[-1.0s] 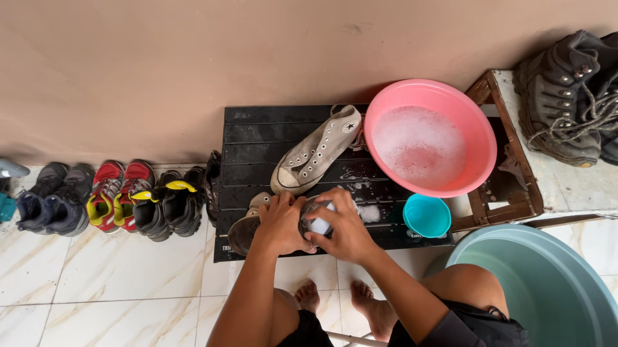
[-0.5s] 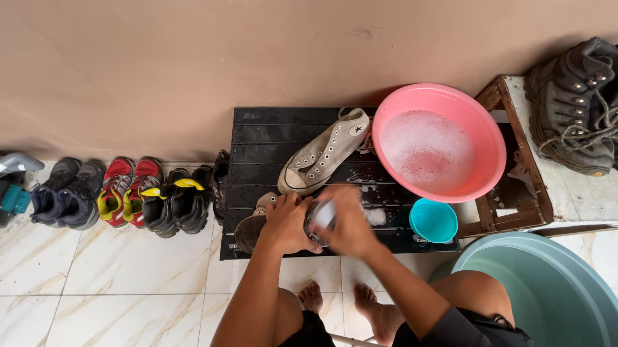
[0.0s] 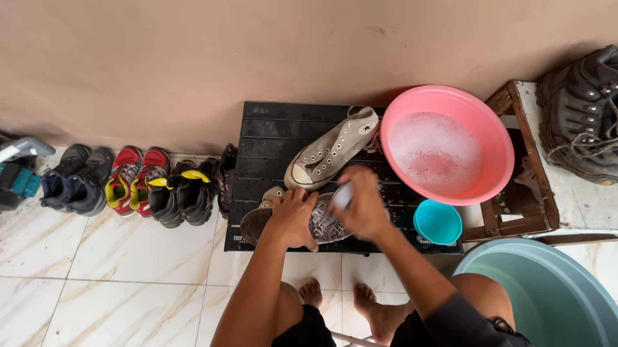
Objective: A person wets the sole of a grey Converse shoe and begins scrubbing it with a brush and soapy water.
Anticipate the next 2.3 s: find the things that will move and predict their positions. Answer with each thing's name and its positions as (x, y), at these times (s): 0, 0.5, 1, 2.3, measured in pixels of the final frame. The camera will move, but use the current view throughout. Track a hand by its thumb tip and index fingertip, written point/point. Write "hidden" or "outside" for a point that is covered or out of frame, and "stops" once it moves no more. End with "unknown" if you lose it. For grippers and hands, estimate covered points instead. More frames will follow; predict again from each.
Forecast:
white scrub brush: (342, 197) (357, 187) (348, 197) (325, 206)
right hand: (332, 204)/(341, 184) (346, 192)/(359, 179) (336, 201)/(349, 189) (312, 216)/(323, 196)

